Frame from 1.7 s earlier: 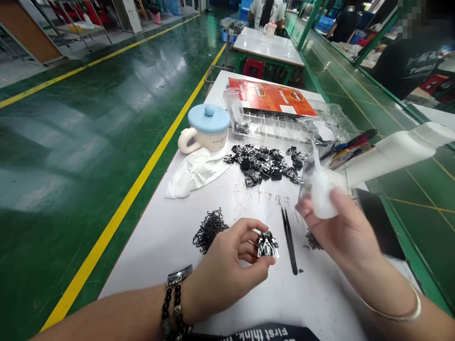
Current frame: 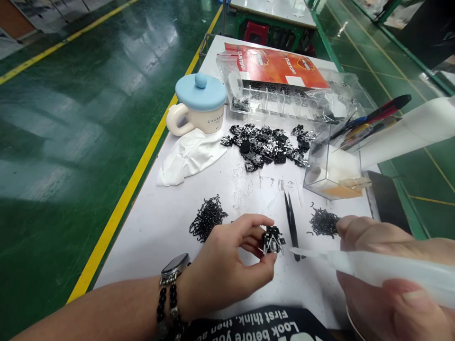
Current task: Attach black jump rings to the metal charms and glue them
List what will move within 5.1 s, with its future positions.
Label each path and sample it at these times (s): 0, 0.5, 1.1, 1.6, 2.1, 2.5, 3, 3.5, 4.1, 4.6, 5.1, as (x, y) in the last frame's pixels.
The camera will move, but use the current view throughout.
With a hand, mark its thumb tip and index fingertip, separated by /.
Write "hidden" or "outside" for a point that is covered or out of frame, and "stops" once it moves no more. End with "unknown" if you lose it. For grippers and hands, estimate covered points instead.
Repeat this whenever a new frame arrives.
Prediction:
black and silver metal charm: (272, 241) (272, 240) (274, 243) (286, 275) (293, 301) (292, 294) (290, 278) (286, 266) (285, 261) (282, 254) (275, 243)
small white glue bottle: hidden hidden (357, 197) (251, 176) stops
tiny metal ornament piece: hidden hidden hidden hidden hidden hidden (276, 215) (285, 226) hidden hidden (299, 249)
left hand: (276, 257)/(275, 225) (276, 258)/(275, 226) (274, 261)/(278, 231) (281, 299)/(296, 265) (289, 323)/(302, 289) (288, 318)/(302, 285) (287, 301)/(295, 261) (289, 294)/(289, 249) (290, 288)/(288, 242) (289, 282)/(286, 240) (271, 260)/(278, 227)

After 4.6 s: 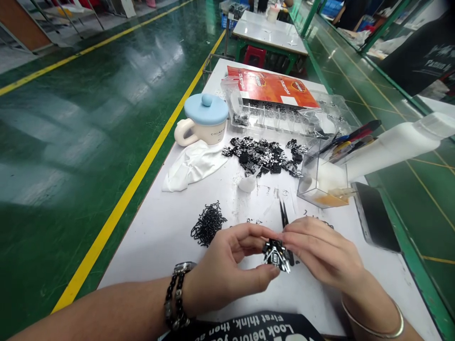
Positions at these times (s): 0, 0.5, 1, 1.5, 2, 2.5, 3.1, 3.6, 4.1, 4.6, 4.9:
black and silver metal charm: (276, 254) (270, 244) stops
tiny metal ornament piece: hidden (290, 248) (282, 247) (280, 250) (278, 250) hidden hidden hidden hidden hidden hidden
left hand: (282, 278)/(279, 242) (266, 260)/(272, 229) (271, 263)/(276, 230) (272, 267)/(270, 235) (272, 262)/(270, 234) (276, 262)/(270, 234) (279, 263)/(267, 237) (278, 263)/(268, 238) (277, 263)/(267, 238) (276, 261)/(267, 238) (277, 265)/(269, 241)
right hand: (293, 246)/(280, 239) (290, 252)/(289, 244) (283, 250)/(280, 243) (281, 251)/(277, 243) (283, 253)/(277, 244) (279, 252)/(277, 246) (279, 246)/(276, 245) (279, 248)/(274, 244) (280, 249)/(273, 245) (282, 255)/(275, 250) (288, 263)/(274, 246)

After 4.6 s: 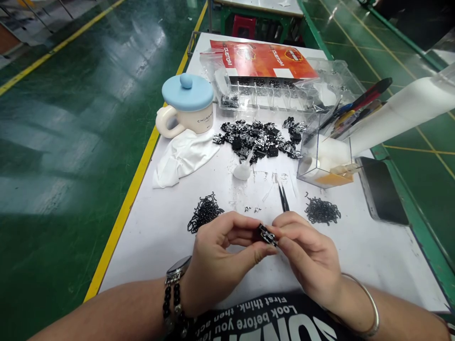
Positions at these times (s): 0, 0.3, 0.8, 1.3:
black and silver metal charm: (267, 235) (267, 237) (270, 238) (263, 218)
left hand: (273, 250)/(263, 228) (275, 255)/(264, 231) (272, 256)/(272, 225) (264, 234)/(263, 211)
right hand: (281, 243)/(271, 240) (287, 251)/(270, 236) (290, 255)/(276, 239) (280, 244)/(270, 221)

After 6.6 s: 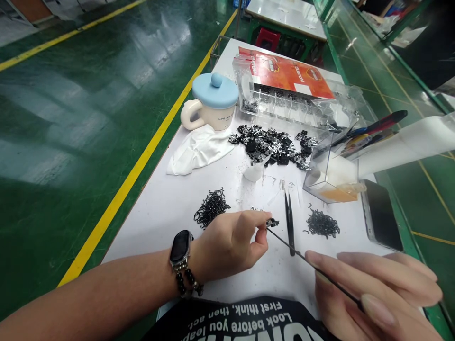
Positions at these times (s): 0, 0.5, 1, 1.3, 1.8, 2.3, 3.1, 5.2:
black and silver metal charm: (272, 223) (272, 223) (269, 220) (272, 223) (277, 234) (277, 234) (276, 236) hidden
thin metal needle tool: (316, 268) (318, 269) (438, 197) hidden hidden hidden hidden hidden
left hand: (262, 230)/(269, 219) (260, 230)/(269, 226) (265, 224)/(249, 209) (271, 224)/(249, 205) (275, 233)/(253, 210) (275, 234)/(256, 211) (279, 234)/(249, 217) (287, 275)/(270, 272)
right hand: (314, 275)/(346, 309) (320, 274)/(350, 310) (430, 200)/outside (381, 191)/(431, 173) (281, 244)/(287, 221) (282, 243)/(290, 222) (282, 242)/(290, 225) (246, 300)/(248, 312)

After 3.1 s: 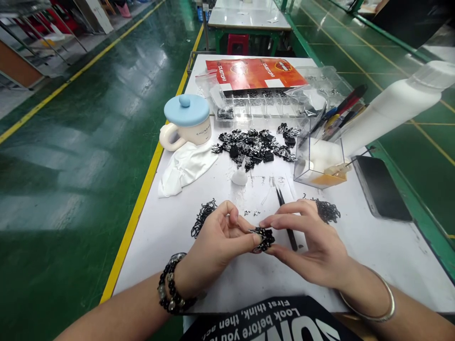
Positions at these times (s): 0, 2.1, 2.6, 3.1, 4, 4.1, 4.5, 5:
black and silver metal charm: (263, 239) hidden hidden hidden (282, 254) (284, 255) (287, 260) (289, 262)
black jump ring: hidden hidden hidden hidden (295, 230) (294, 242) (292, 253) (293, 255)
left hand: (265, 236)/(235, 225) (287, 274)/(272, 273) unknown
right hand: (272, 243)/(272, 225) (222, 313)/(218, 326) (239, 333)/outside (296, 275)/(303, 289) (297, 235)/(298, 223) (296, 241)/(298, 235) (301, 254)/(298, 260) (303, 256)/(299, 262)

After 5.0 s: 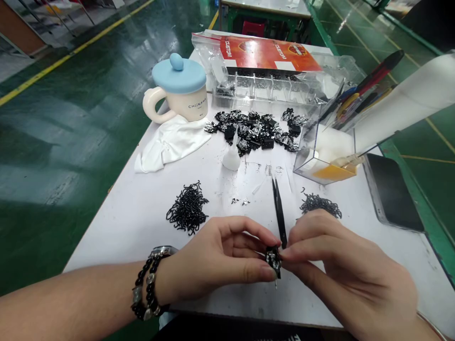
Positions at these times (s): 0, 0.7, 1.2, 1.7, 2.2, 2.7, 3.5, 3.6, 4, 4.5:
black and silver metal charm: (273, 261) (273, 264) (277, 274) (278, 272) (280, 277) (281, 279) (281, 295) (283, 294) (278, 296) (276, 295)
left hand: (275, 283)/(275, 245) (275, 287)/(276, 249) (275, 297)/(280, 257) (275, 289)/(287, 256) (275, 300)/(288, 264) (274, 301)/(294, 262) (278, 319)/(299, 293) (277, 318)/(296, 289) (276, 316)/(284, 291) (277, 321)/(278, 301)
right hand: (293, 256)/(286, 263) (293, 264)/(281, 268) (287, 266)/(288, 265) (297, 262)/(293, 265) (307, 269)/(297, 277) (286, 279)/(295, 271) (286, 299)/(274, 290) (287, 298)/(280, 283) (286, 290)/(281, 286) (283, 304)/(266, 290)

